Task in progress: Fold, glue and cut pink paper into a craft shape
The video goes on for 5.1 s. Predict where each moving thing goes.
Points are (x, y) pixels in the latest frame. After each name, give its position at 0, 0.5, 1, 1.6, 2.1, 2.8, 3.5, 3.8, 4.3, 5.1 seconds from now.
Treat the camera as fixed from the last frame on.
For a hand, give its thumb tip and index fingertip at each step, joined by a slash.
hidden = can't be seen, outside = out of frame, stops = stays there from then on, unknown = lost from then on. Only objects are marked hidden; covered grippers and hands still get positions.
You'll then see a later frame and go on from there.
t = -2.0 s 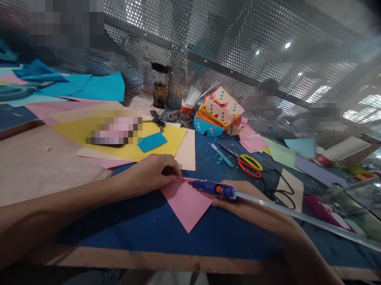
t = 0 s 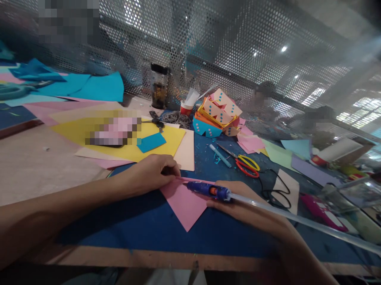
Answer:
blue hot glue gun: (210, 190) (211, 189) (223, 187) (222, 188) (221, 187) (223, 187) (216, 188) (218, 188) (224, 187) (267, 151)
right hand: (206, 201)/(208, 199) (207, 200)/(214, 200) (221, 199)/(232, 202) (219, 199)/(231, 202) (219, 199)/(231, 203) (220, 199)/(232, 203) (214, 198)/(220, 201) (217, 198)/(224, 202) (222, 198)/(230, 203) (257, 159)/(259, 154)

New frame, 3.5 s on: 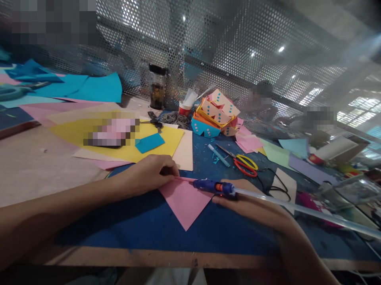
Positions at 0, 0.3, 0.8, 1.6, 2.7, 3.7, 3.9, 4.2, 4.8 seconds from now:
blue hot glue gun: (214, 187) (216, 187) (222, 186) (263, 150) (264, 167) stops
left hand: (174, 177)/(177, 179) (174, 177)/(177, 179) (173, 177)/(177, 179) (174, 176)/(175, 177) (172, 176)/(176, 179) (173, 175)/(176, 182) (173, 176)/(177, 183) (167, 178)/(177, 187) (162, 181)/(177, 187)
right hand: (212, 197)/(219, 201) (215, 197)/(222, 201) (220, 198)/(229, 201) (255, 159)/(257, 153) (204, 182)/(201, 182) (206, 184)/(205, 188) (208, 187)/(206, 190) (209, 190)/(207, 193) (213, 195)/(206, 197)

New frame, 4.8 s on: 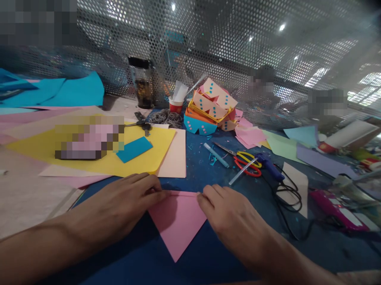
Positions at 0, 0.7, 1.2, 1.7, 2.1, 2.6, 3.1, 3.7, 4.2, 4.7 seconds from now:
folded pink paper triangle: (177, 219) (177, 221) (178, 221) (177, 219) (177, 218) (177, 218) (177, 215) (178, 208) (180, 200) (185, 186)
blue hot glue gun: (268, 165) (268, 165) (268, 165) (268, 165) (268, 165) (268, 165) (268, 165) (268, 165) (268, 165) (276, 159)
left hand: (146, 196)/(167, 201) (152, 197)/(176, 197) (151, 197)/(176, 197) unknown
right hand: (211, 205)/(202, 209) (198, 201)/(186, 194) (199, 200)/(187, 198) (204, 199)/(195, 201) (204, 199)/(199, 204) (210, 195)/(203, 199) (205, 194)/(204, 197) (203, 189)/(199, 190) (204, 181)/(202, 185) (265, 156)/(267, 154)

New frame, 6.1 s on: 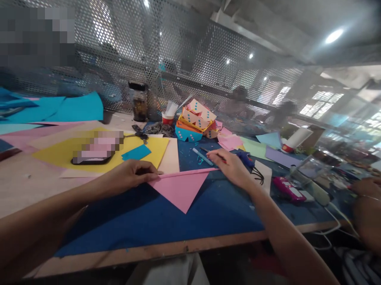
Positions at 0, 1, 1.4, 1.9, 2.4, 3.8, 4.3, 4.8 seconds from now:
folded pink paper triangle: (183, 188) (184, 193) (179, 201) (175, 198) stops
left hand: (161, 177)/(156, 180) (160, 182)/(152, 186) (161, 187)/(156, 189) (157, 187)/(156, 189) (167, 203)/(172, 208) (168, 205)/(176, 210) stops
right hand: (211, 156)/(208, 156) (202, 203)/(188, 196) (192, 213)/(188, 212) (187, 208)/(187, 210) (186, 204)/(188, 208) (186, 201)/(189, 201) stops

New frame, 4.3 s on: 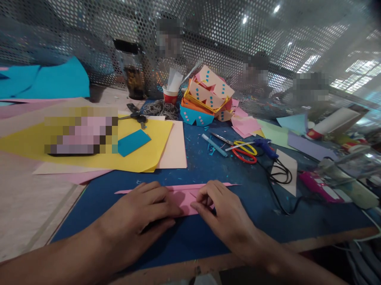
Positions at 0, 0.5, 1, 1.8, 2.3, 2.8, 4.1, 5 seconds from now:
left hand: (172, 213)/(185, 216) (173, 213)/(187, 216) (173, 215)/(185, 218) (174, 220)/(179, 222) (174, 219)/(177, 221) (174, 221)/(180, 221) (161, 231)/(167, 230) (172, 191)/(173, 185)
right hand: (195, 201)/(199, 205) (194, 201)/(199, 205) (195, 201)/(199, 203) (194, 207)/(195, 202) (197, 210)/(195, 200) (207, 210)/(200, 201) (217, 208)/(207, 201) (205, 203)/(205, 205)

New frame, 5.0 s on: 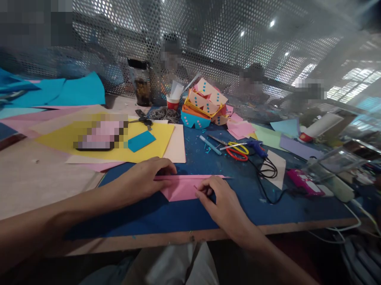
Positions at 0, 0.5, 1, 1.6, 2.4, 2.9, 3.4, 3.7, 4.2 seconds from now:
folded pink paper triangle: (183, 187) (185, 187) (185, 186) (182, 187) (182, 158) (184, 155) (186, 155) (187, 153) (191, 150)
left hand: (173, 180)/(173, 176) (175, 191)/(178, 195) (174, 195)/(178, 200) (171, 178)/(168, 178) (168, 158)/(167, 154) (166, 158)/(166, 156) (166, 158)/(167, 157) (165, 161)/(169, 157) (163, 159)/(168, 149)
right hand: (200, 191)/(200, 192) (199, 192)/(198, 190) (202, 192)/(199, 189) (199, 190)/(201, 187) (192, 157)/(194, 163) (194, 156)/(196, 162) (197, 153)/(197, 160) (198, 152)/(198, 159) (204, 149)/(204, 158)

